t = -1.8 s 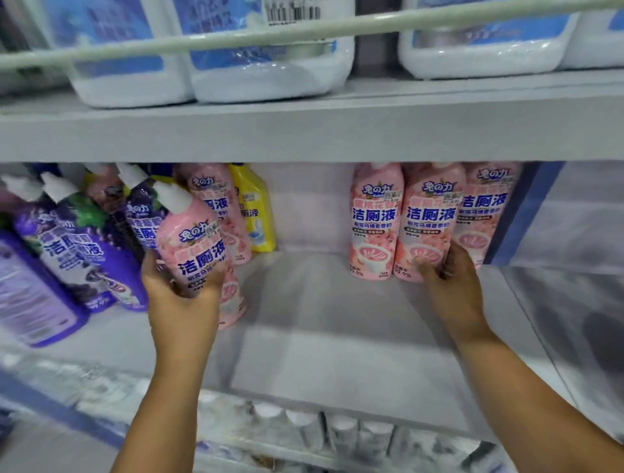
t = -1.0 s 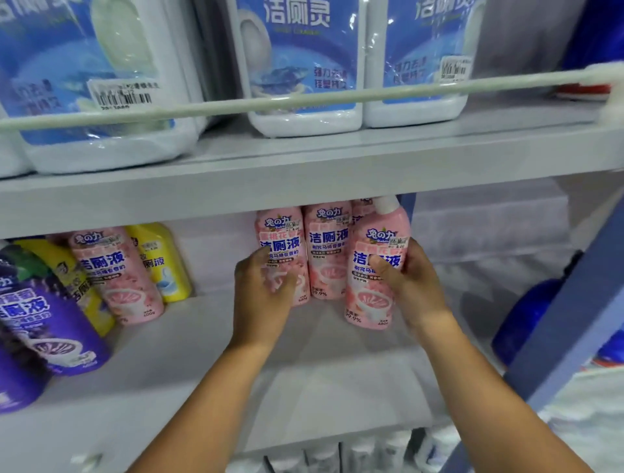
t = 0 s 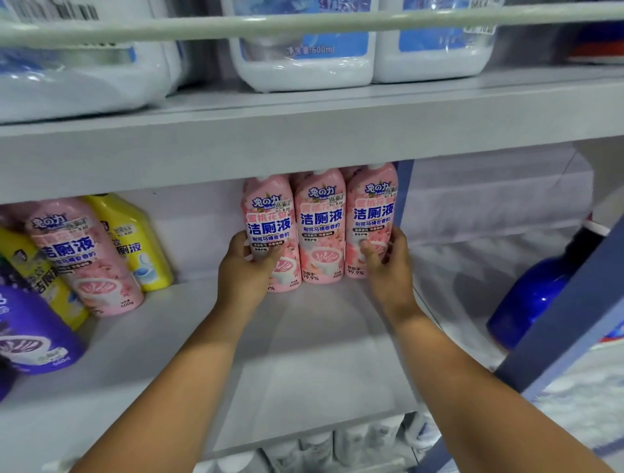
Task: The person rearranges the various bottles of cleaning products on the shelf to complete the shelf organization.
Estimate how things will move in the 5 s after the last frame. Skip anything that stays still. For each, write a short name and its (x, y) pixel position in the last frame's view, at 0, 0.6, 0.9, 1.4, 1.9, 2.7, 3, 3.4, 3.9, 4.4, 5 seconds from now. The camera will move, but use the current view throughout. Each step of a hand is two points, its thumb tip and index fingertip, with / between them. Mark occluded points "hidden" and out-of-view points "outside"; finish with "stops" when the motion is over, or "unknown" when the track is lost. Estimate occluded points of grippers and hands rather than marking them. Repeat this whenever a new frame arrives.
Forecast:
pink toilet cleaner bottle: (371, 222) (354, 234) (297, 250) stops
purple toilet cleaner bottle: outside outside outside outside outside outside (42, 313) (61, 281) stops
purple toilet cleaner bottle: outside outside outside outside outside (136, 276) (62, 272) stops
purple toilet cleaner bottle: outside outside outside outside outside outside outside outside outside outside (12, 321)
left hand: (280, 244)/(260, 232) (264, 269)/(245, 247) (120, 343)/(101, 324) outside outside outside (35, 327)/(45, 293) outside outside outside outside
right hand: (364, 241)/(378, 224) (357, 246)/(375, 236) (266, 315)/(271, 294) (85, 411)/(59, 407) outside (120, 282)/(140, 258) (54, 305)/(85, 274) outside outside outside outside/(19, 261)

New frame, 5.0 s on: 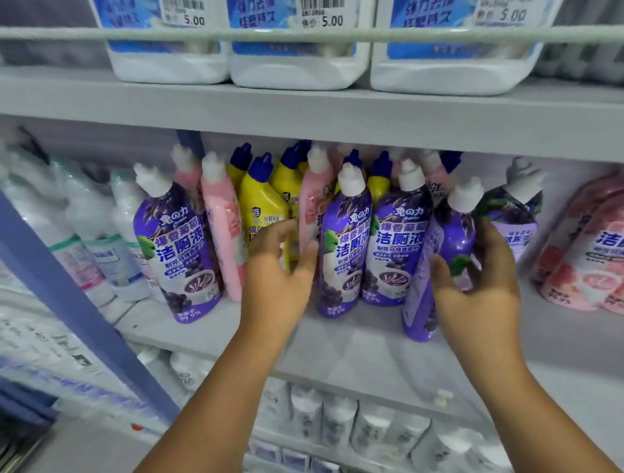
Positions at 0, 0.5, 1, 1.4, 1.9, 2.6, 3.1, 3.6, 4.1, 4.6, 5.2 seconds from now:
purple toilet cleaner bottle: (441, 265) (440, 251) stops
pink toilet cleaner bottle: (225, 229) (222, 185) (223, 255) (188, 282) (188, 282) (193, 278) (249, 285) (408, 299) (610, 325) outside outside
pink toilet cleaner bottle: (188, 180) (188, 180) (188, 180) (190, 181) (221, 201) (254, 269) (302, 268) (536, 314) outside outside outside
left hand: (312, 243)/(298, 226) (258, 201)/(204, 159) (239, 268)/(215, 242) (197, 286)/(173, 251) (194, 293)/(172, 250) (185, 292)/(188, 257) (239, 338)/(231, 302) (432, 372)/(412, 322) outside/(623, 341) outside outside
right hand: (436, 256)/(474, 220) (339, 258)/(338, 233) (284, 199)/(274, 179) (167, 170)/(185, 158) (216, 170)/(217, 162) (252, 216)/(268, 195) (288, 295)/(305, 264) (509, 346)/(526, 306) outside outside outside

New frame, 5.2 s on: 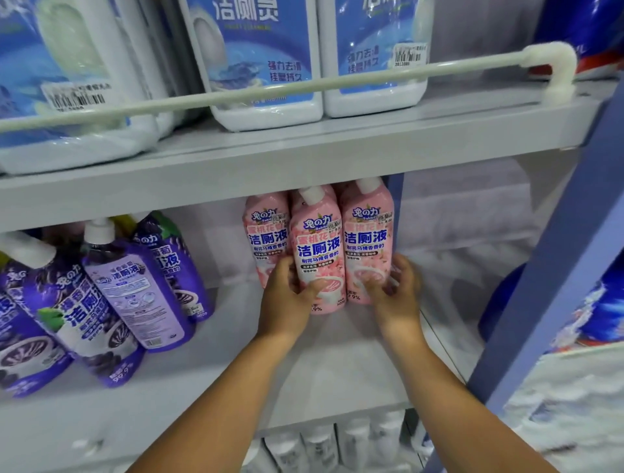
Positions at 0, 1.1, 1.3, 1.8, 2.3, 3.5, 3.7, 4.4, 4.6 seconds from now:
purple toilet cleaner bottle: (18, 341) (18, 341) (18, 341) (3, 317) outside outside stops
purple toilet cleaner bottle: (76, 312) (76, 312) (76, 312) (95, 311) (81, 314) (3, 339) outside outside outside
purple toilet cleaner bottle: (29, 291) (29, 291) (29, 291) (29, 291) (29, 291) outside outside outside outside
pink toilet cleaner bottle: (369, 242) (355, 259) stops
left hand: (326, 282)/(312, 264) (69, 364)/(65, 355) outside (11, 334)/outside outside outside outside outside outside
right hand: (361, 274)/(384, 255) (204, 318)/(200, 307) (145, 330)/(131, 315) (68, 340)/(107, 309) (75, 336)/(96, 328) (32, 365)/(19, 341) outside outside outside

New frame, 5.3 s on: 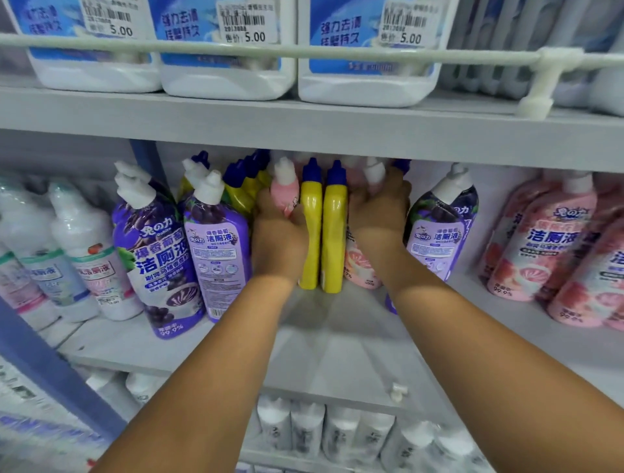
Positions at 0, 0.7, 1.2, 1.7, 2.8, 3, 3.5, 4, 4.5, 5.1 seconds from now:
pink toilet cleaner bottle: (285, 210) (319, 280) (331, 277) (467, 290) (580, 280) (570, 269) (556, 260) (551, 259) (565, 260) (556, 261)
pink toilet cleaner bottle: (366, 234) (376, 265) (389, 268) (561, 285) outside outside outside outside outside outside
left hand: (298, 205)/(273, 190) (325, 259)/(302, 224) (342, 318)/(327, 268) (459, 311)/(440, 271) (555, 321)/(548, 286) (554, 305)/(543, 274) (540, 300)/(528, 282) (546, 296)/(525, 279) (551, 302)/(536, 282) (351, 263)/(330, 255)
right hand: (360, 186)/(383, 175) (386, 234)/(402, 198) (383, 307)/(388, 280) (521, 316)/(529, 286) outside outside outside outside outside (483, 319)/(487, 299)

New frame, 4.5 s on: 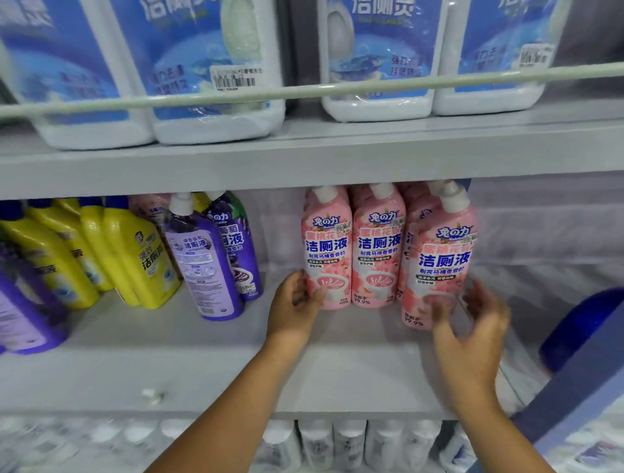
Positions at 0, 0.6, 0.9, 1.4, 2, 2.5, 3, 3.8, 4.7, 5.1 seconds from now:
yellow bottle with blue cap: (105, 252) (105, 252) (107, 250) (115, 249) outside outside stops
yellow bottle with blue cap: (139, 254) (139, 254) (139, 254) (137, 256) (147, 282) (197, 290) (205, 283) stops
pink toilet cleaner bottle: (27, 230) (27, 230) (27, 230) (27, 230) (27, 230) (27, 230) (77, 229) (96, 240) (30, 282) (44, 296)
pink toilet cleaner bottle: (154, 213) (154, 213) (154, 213) (154, 213) (154, 213) (154, 213) (154, 213) (143, 233) (121, 280) (146, 290)
left hand: (325, 289)/(312, 272) (109, 281)/(94, 275) (114, 260)/(102, 231) (117, 251)/(115, 245) outside outside (86, 225)/(82, 218) (111, 211)/(85, 206) (62, 263)/(47, 249) (78, 320)/(60, 291)
right hand: (432, 303)/(465, 286) (234, 316)/(223, 298) (123, 279)/(114, 262) (108, 260)/(127, 238) (121, 292)/(133, 275) (177, 297)/(183, 292) (141, 301)/(183, 279) (110, 208)/(131, 201) (78, 253)/(103, 231) (109, 312)/(127, 285)

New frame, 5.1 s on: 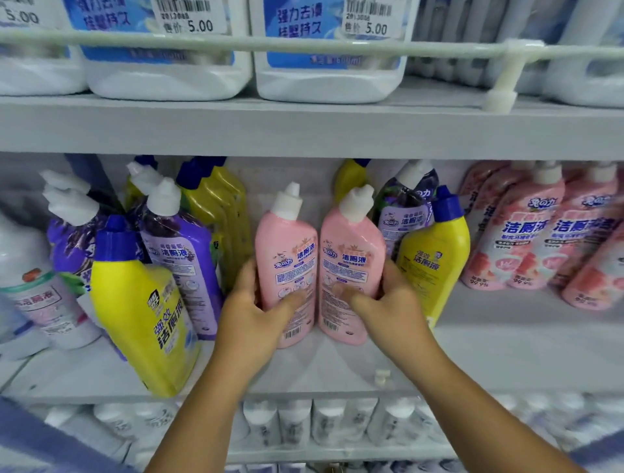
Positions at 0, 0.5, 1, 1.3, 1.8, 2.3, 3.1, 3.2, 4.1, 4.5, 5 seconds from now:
pink toilet cleaner bottle: (600, 268) (600, 268) (600, 268) (600, 268) (600, 268) (600, 268) (600, 268) (600, 268) outside outside outside
pink toilet cleaner bottle: (287, 271) (403, 291) (513, 283) (520, 268) (506, 272) (527, 260) (516, 246) (524, 248) (538, 248) (538, 246) (568, 244)
pink toilet cleaner bottle: (350, 268) (551, 290) outside outside outside (603, 264) (598, 247) (596, 248) (601, 246) stops
left hand: (301, 298)/(281, 267) (430, 327)/(418, 289) (548, 307)/(534, 275) (552, 307)/(534, 266) (522, 324)/(504, 262) (557, 312)/(512, 265) (529, 296)/(491, 266) (539, 292)/(493, 265) (532, 276)/(516, 252) (535, 278)/(510, 252) (456, 295)/(458, 290)
right hand: (339, 289)/(351, 262) (508, 317)/(521, 283) outside (599, 322)/outside (596, 339)/(613, 280) (558, 315)/(596, 274) (563, 292)/(605, 271) (568, 292)/(602, 273) (602, 272)/outside (605, 273)/outside (489, 316)/(498, 291)

